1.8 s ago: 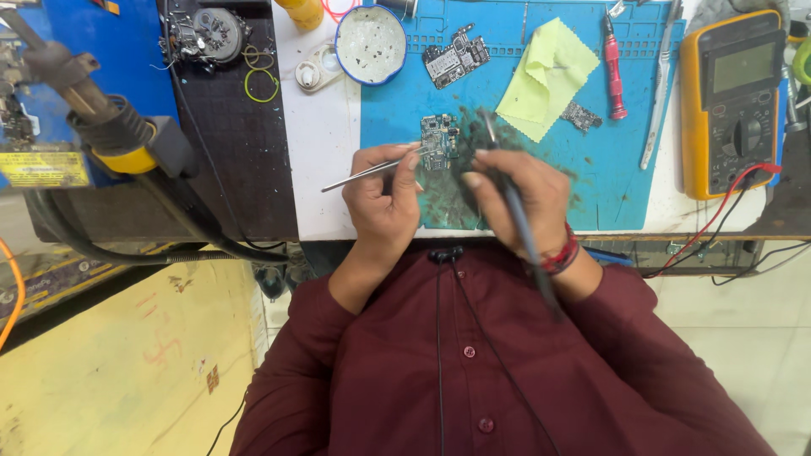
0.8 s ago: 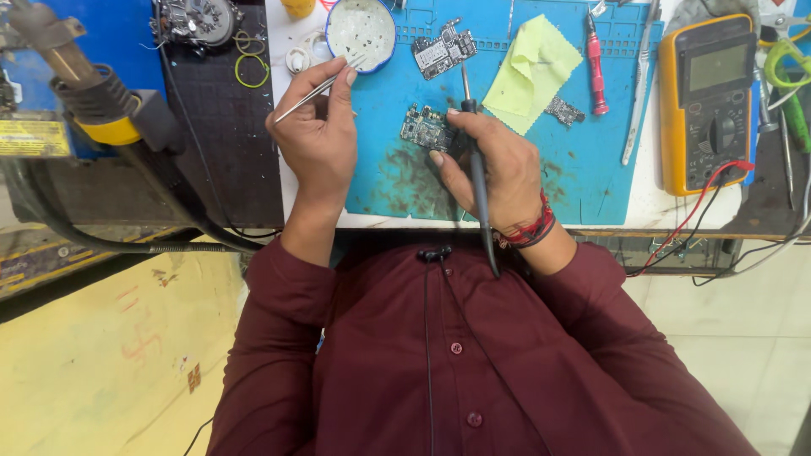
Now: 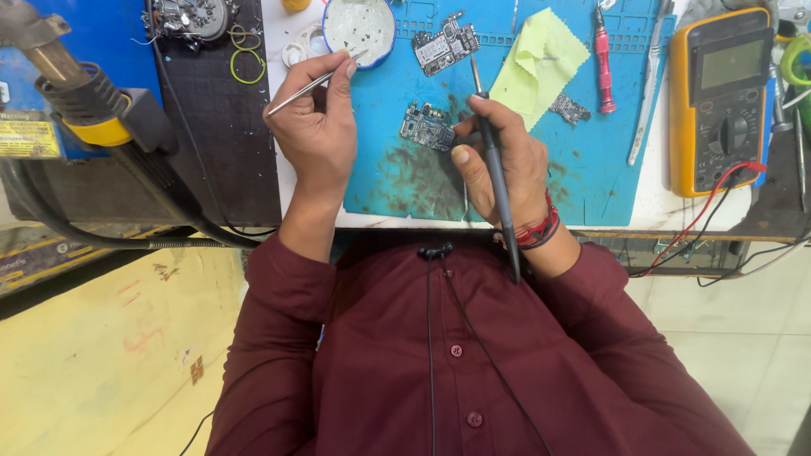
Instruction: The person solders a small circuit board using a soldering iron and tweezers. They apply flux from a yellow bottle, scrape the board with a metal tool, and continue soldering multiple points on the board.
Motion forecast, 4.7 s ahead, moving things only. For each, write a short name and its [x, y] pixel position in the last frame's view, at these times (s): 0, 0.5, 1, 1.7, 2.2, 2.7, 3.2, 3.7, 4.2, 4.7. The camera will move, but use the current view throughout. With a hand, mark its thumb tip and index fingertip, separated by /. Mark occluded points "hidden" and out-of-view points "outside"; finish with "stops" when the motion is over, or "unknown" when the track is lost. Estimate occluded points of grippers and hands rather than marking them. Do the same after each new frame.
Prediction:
soldering iron: [494, 165] [522, 177] [522, 187] [519, 191] [518, 192] [516, 193] [514, 191] [503, 184] [441, 147] [325, 90]
metal tweezers: [314, 85] [348, 124] [382, 141] [383, 142] [381, 145] [379, 143] [378, 141] [338, 138] [373, 189] [279, 154]
left hand: [348, 63]/[342, 57] [397, 112]/[391, 109] [423, 132]/[418, 127] [424, 132]/[419, 128] [424, 133]/[417, 130] [422, 132]/[415, 131] [420, 128]/[415, 129] [386, 142]/[401, 147] [430, 204]/[401, 213] [344, 143]/[327, 164]
right hand: [456, 145]/[480, 97] [487, 149]/[496, 139] [482, 159]/[492, 154] [479, 162]/[489, 158] [479, 164]/[488, 160] [477, 167]/[484, 162] [475, 165]/[482, 159] [474, 144]/[488, 122] [476, 208]/[493, 177] [706, 253]/[721, 247]

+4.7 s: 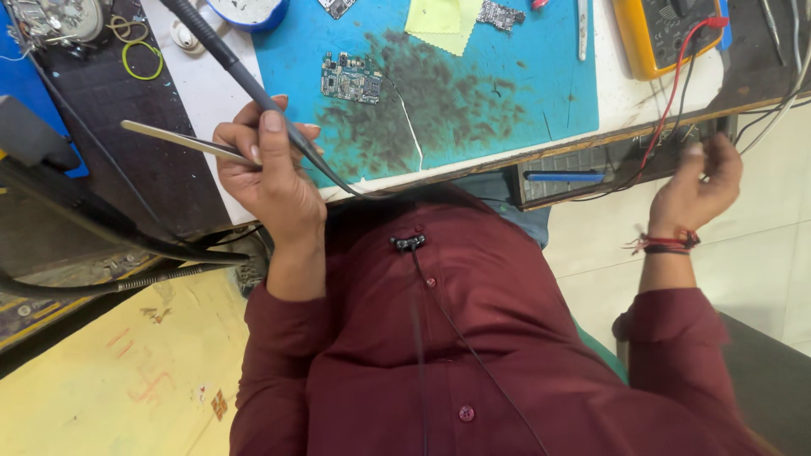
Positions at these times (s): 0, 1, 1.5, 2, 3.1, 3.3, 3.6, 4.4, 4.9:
soldering iron: [231, 63] [267, 71] [379, 115] [455, 44] [418, 72] [449, 65] [437, 78] [479, 92] [479, 109]
metal tweezers: [203, 144] [242, 155] [332, 187] [343, 111] [263, 171] [290, 119] [241, 85] [279, 135] [322, 106]
small rectangular green circuit board: [351, 80] [351, 80] [351, 80] [351, 80] [351, 80] [336, 57] [321, 55] [282, 51] [282, 51]
L-shaped circuit board with long thin arm: hidden [544, 172] [387, 52] [387, 48] [372, 67] [384, 55] [376, 66] [364, 86] [364, 86]
left hand: [271, 118]/[261, 145] [301, 129]/[289, 157] [389, 170]/[366, 195] [365, 118]/[340, 132] [283, 146]/[297, 136] [286, 109]/[320, 113] [242, 76]/[274, 73] [318, 116]/[313, 98] [360, 89]/[356, 74]
right hand: [690, 144]/[704, 134] [577, 164]/[571, 167] [430, 181]/[422, 143] [436, 85]/[434, 74] [400, 125]/[403, 106] [414, 110]/[421, 98] [415, 121]/[418, 107] [456, 79]/[466, 54] [441, 103]/[446, 93]

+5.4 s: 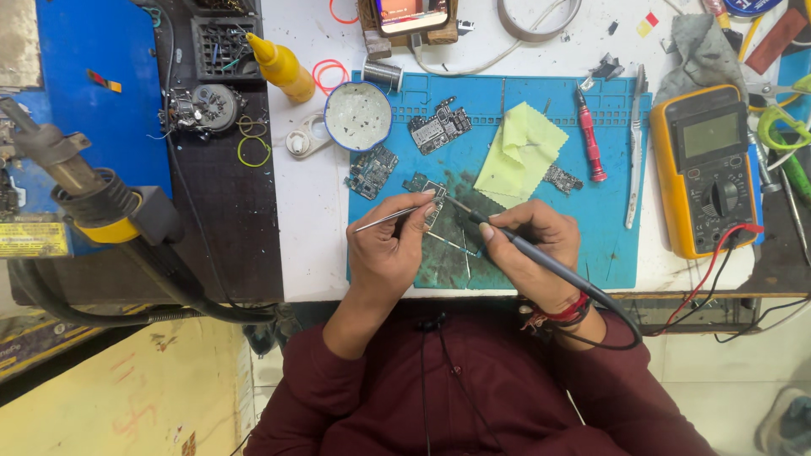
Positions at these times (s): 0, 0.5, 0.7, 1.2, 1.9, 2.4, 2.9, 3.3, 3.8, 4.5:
soldering iron: [522, 244] [525, 250] [523, 250] [525, 244] [527, 254] [518, 262] [516, 262] [518, 262] [555, 247] [549, 251]
metal tweezers: [393, 217] [385, 215] [385, 215] [385, 215] [369, 209] [381, 208] [380, 209] [380, 208] [338, 209] [343, 211]
left hand: [429, 207]/[427, 194] [425, 205]/[424, 194] [426, 206]/[424, 194] [426, 205]/[425, 193] [415, 199]/[413, 193] [420, 199]/[418, 194] [420, 200]/[418, 196] [420, 199]/[417, 196] [373, 201]/[366, 192] [381, 202]/[374, 192]
right hand: [488, 229]/[496, 223] [489, 231]/[497, 227] [489, 232]/[497, 228] [492, 231]/[499, 226] [488, 230]/[499, 225] [479, 238]/[488, 234] [478, 238]/[487, 236] [483, 237]/[491, 234] [532, 225]/[548, 213] [521, 227]/[539, 216]

